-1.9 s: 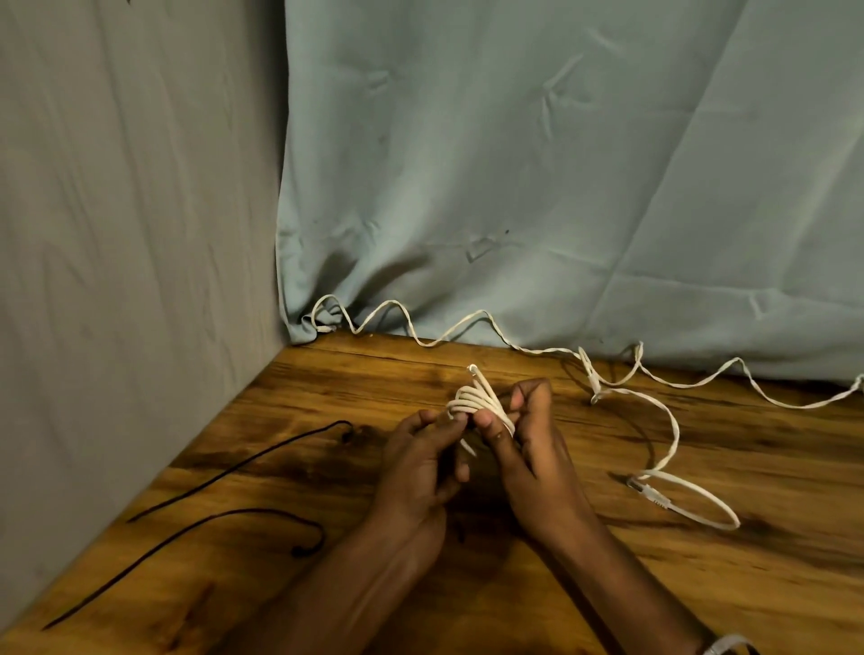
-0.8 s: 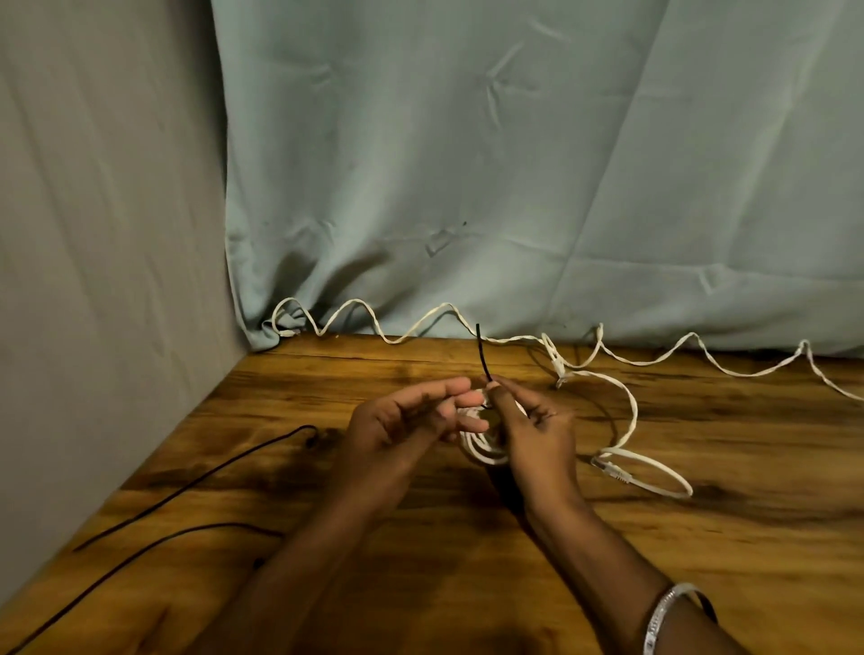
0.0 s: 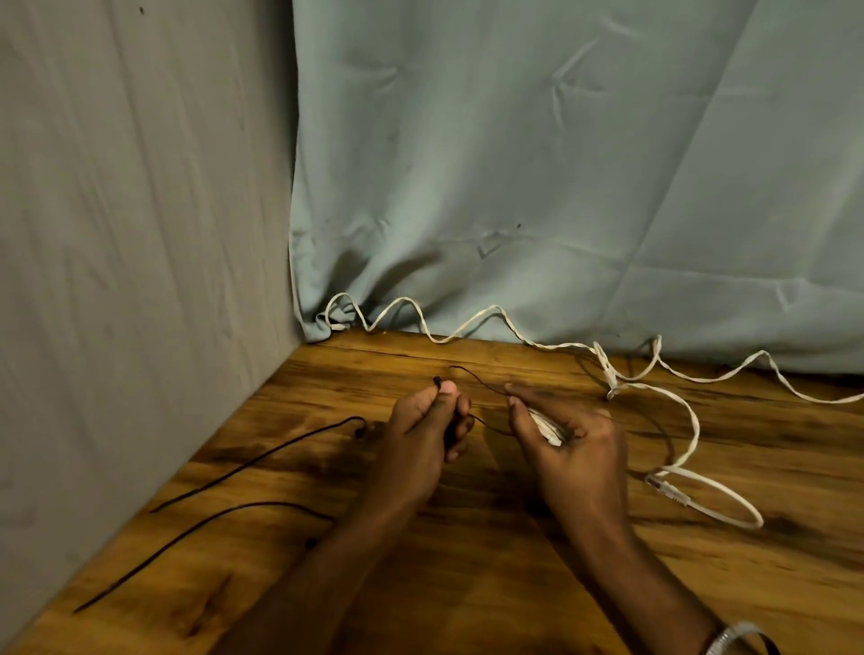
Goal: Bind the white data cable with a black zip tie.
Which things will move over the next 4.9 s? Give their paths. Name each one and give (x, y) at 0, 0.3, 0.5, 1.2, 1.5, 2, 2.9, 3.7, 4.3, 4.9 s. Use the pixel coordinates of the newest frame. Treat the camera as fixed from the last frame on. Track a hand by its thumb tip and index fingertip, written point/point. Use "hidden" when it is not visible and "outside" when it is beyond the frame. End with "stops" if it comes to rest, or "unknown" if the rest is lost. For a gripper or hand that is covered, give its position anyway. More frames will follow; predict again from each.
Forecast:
coiled white data cable: (544, 427) (539, 429) (538, 431) (535, 438) (535, 437) (513, 455) (501, 470) (469, 484) (506, 461) (514, 465)
black zip tie: (483, 402) (480, 400) (478, 401) (473, 414) (475, 413) (469, 413) (469, 408) (402, 394) (471, 372) (540, 351)
left hand: (450, 381)/(468, 416) (448, 379)/(467, 415) (448, 379)/(466, 417) (440, 391)/(442, 426) (447, 400)/(446, 427) (468, 416)/(467, 433) (474, 403)/(483, 406) (347, 340)/(344, 330) (489, 410)/(512, 438) (511, 411)/(520, 464)
right hand: (513, 403)/(507, 381) (505, 408)/(499, 388) (503, 412)/(496, 392) (497, 419)/(489, 406) (497, 416)/(490, 405) (491, 418)/(482, 408) (486, 421)/(477, 403) (465, 433)/(456, 454) (519, 393)/(495, 405) (530, 376)/(498, 445)

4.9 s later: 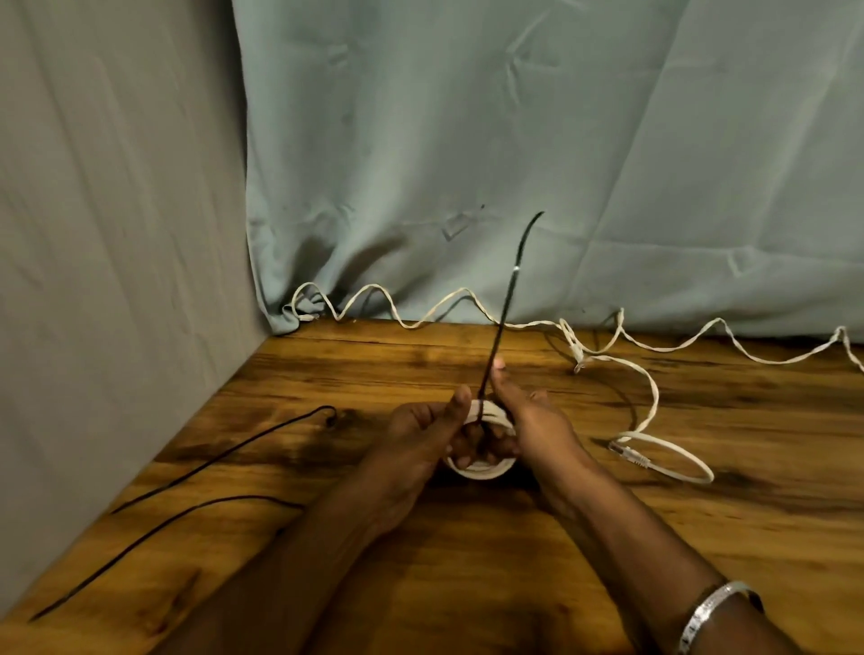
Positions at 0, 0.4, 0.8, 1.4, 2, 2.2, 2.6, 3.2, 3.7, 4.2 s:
coiled white data cable: (481, 440) (490, 444) (496, 461) (477, 446) (439, 408) (446, 398) (441, 406) (476, 445) (483, 450) (491, 457)
black zip tie: (501, 328) (495, 360) (502, 335) (503, 335) (476, 398) (482, 401) (445, 434) (453, 460) (475, 446) (506, 382)
left hand: (473, 388)/(487, 439) (484, 397)/(508, 431) (484, 403)/(495, 416) (473, 395)/(485, 391) (436, 376)/(446, 377) (451, 391)/(449, 372) (442, 379)/(449, 364) (476, 411)/(490, 392) (487, 419)/(497, 394) (503, 425)/(513, 405)
right hand: (492, 352)/(466, 423) (511, 352)/(499, 411) (483, 373)/(484, 385) (483, 382)/(474, 388) (440, 432)/(435, 429) (444, 425)/(431, 411) (489, 413)/(462, 377) (484, 388)/(459, 425) (486, 404)/(470, 410) (498, 382)/(492, 387)

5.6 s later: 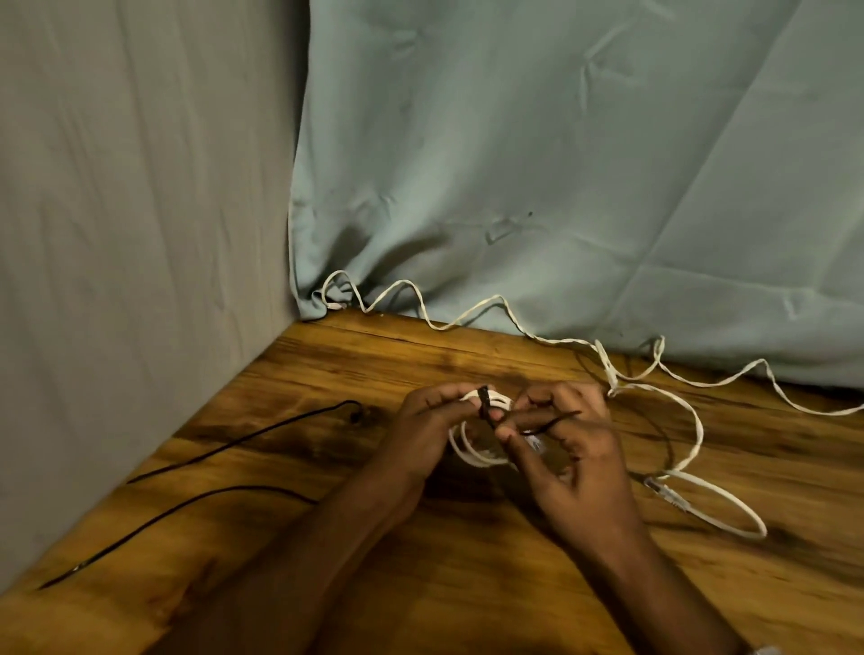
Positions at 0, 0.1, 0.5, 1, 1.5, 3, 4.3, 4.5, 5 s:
coiled white data cable: (483, 425) (480, 427) (480, 429) (511, 446) (529, 457) (500, 438) (522, 454) (524, 455) (528, 450)
black zip tie: (491, 416) (487, 420) (497, 412) (523, 425) (536, 436) (505, 410) (537, 430) (537, 433) (546, 429)
left hand: (478, 404)/(493, 391) (477, 401)/(493, 391) (492, 425)/(503, 399) (517, 426)/(539, 404) (527, 440)/(556, 415) (501, 407)/(513, 413) (532, 430)/(545, 409) (532, 433)/(547, 410) (544, 451)/(542, 411)
right hand: (504, 426)/(499, 422) (499, 433)/(490, 426) (493, 462)/(488, 439) (556, 384)/(510, 411) (535, 406)/(509, 416) (509, 427)/(507, 422) (544, 395)/(504, 420) (539, 408)/(504, 423) (549, 403)/(543, 403)

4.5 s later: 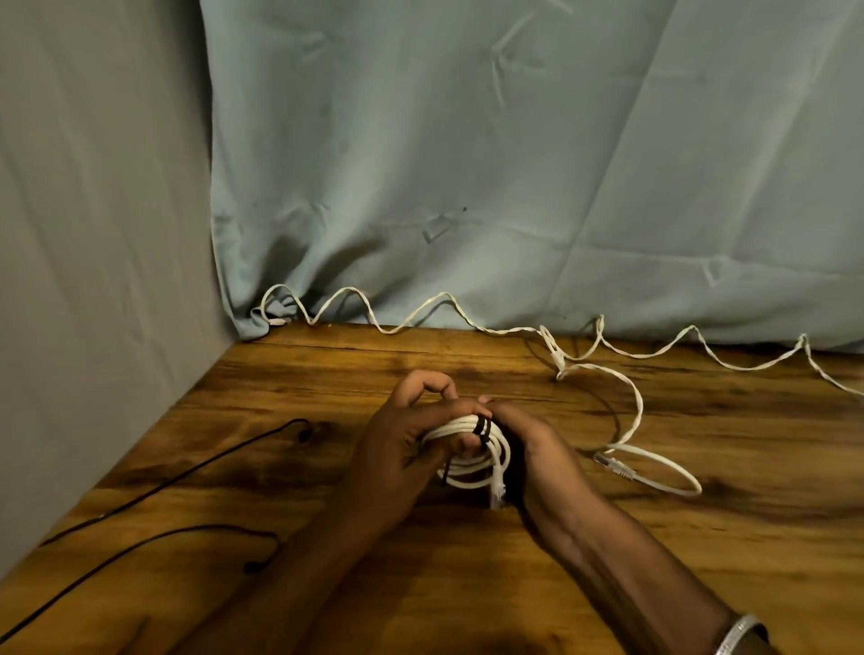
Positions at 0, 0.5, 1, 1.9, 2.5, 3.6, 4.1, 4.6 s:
left hand: (475, 428)/(488, 403) (488, 444)/(484, 405) (466, 415)/(477, 416) (463, 429)/(476, 419) (465, 430)/(482, 428) (472, 440)/(482, 435) stops
right hand: (483, 401)/(451, 421) (491, 395)/(485, 396) (492, 396)/(487, 402) (491, 413)/(488, 414) (494, 425)/(490, 430) (482, 447)/(477, 419) (487, 430)/(501, 368) (474, 424)/(490, 396)

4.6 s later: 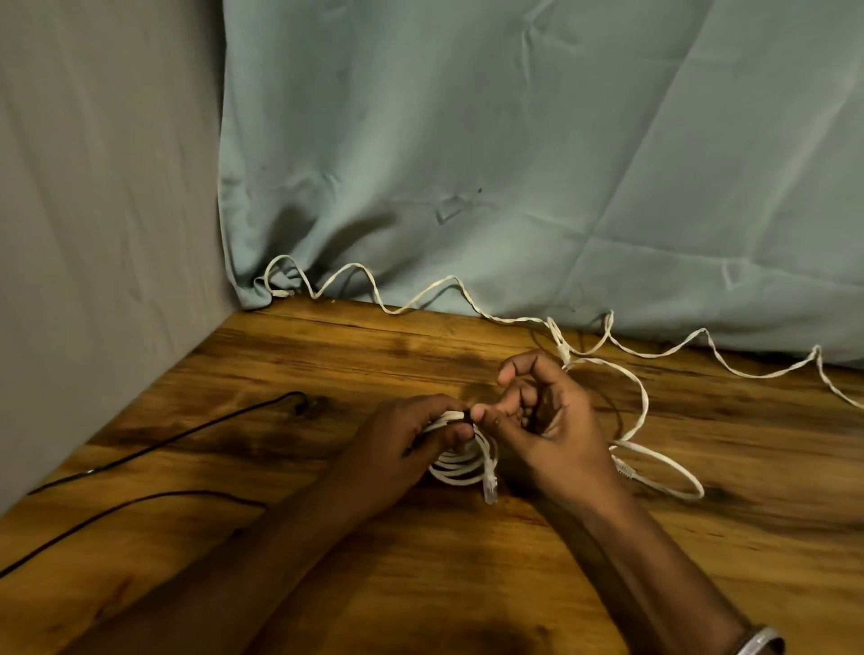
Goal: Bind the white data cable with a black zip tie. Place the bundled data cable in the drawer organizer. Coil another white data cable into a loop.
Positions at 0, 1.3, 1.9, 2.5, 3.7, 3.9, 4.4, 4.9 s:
coiled white data cable: (460, 451) (449, 409) (456, 389) (701, 425) hidden hidden hidden hidden
black zip tie: (467, 417) (446, 377) (455, 365) (703, 382) hidden hidden hidden hidden
left hand: (471, 421)/(479, 418) (444, 389)/(441, 369) (417, 401)/(419, 371) (616, 442)/(615, 396) unknown
right hand: (475, 410)/(494, 382) (487, 382)/(458, 367) (486, 391)/(486, 383) (751, 443)/(741, 425) unknown

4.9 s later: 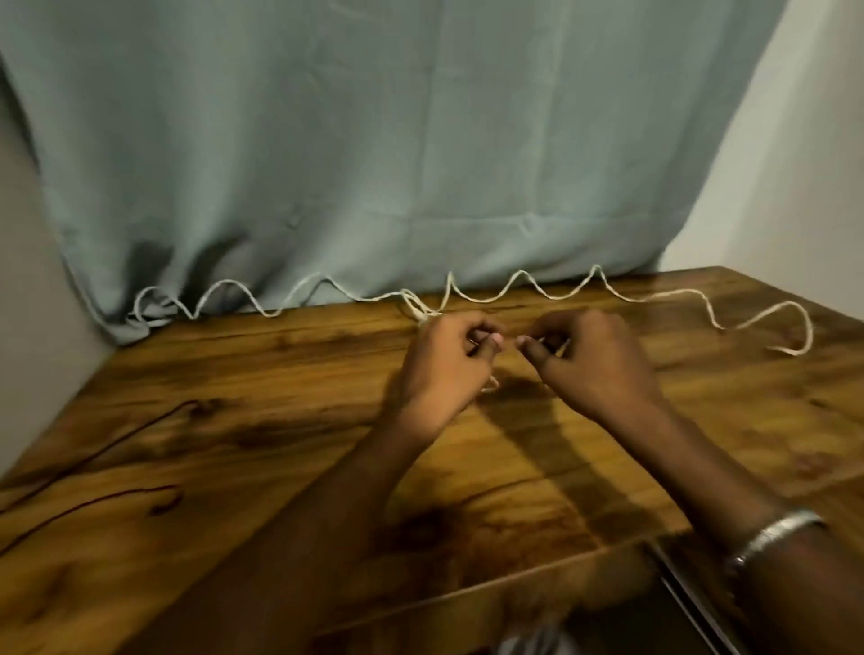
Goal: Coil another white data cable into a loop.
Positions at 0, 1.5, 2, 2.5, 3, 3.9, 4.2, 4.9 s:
long twisted white data cable: (367, 300) (396, 292) (382, 294) (374, 303) (367, 351) (505, 467) (515, 486) (454, 484)
left hand: (498, 340)/(507, 337) (370, 344)/(383, 357) (288, 309)/(312, 333) (322, 330)/(332, 361) (250, 330)/(275, 343) (347, 338)/(364, 363) (352, 339)/(368, 369) (341, 338)/(348, 363)
right hand: (515, 340)/(521, 341) (372, 350)/(367, 362) (357, 367)/(359, 377) (368, 320)/(369, 330) (294, 310)/(283, 281) (466, 305)/(473, 336) (489, 346)/(512, 360) (342, 333)/(349, 354)

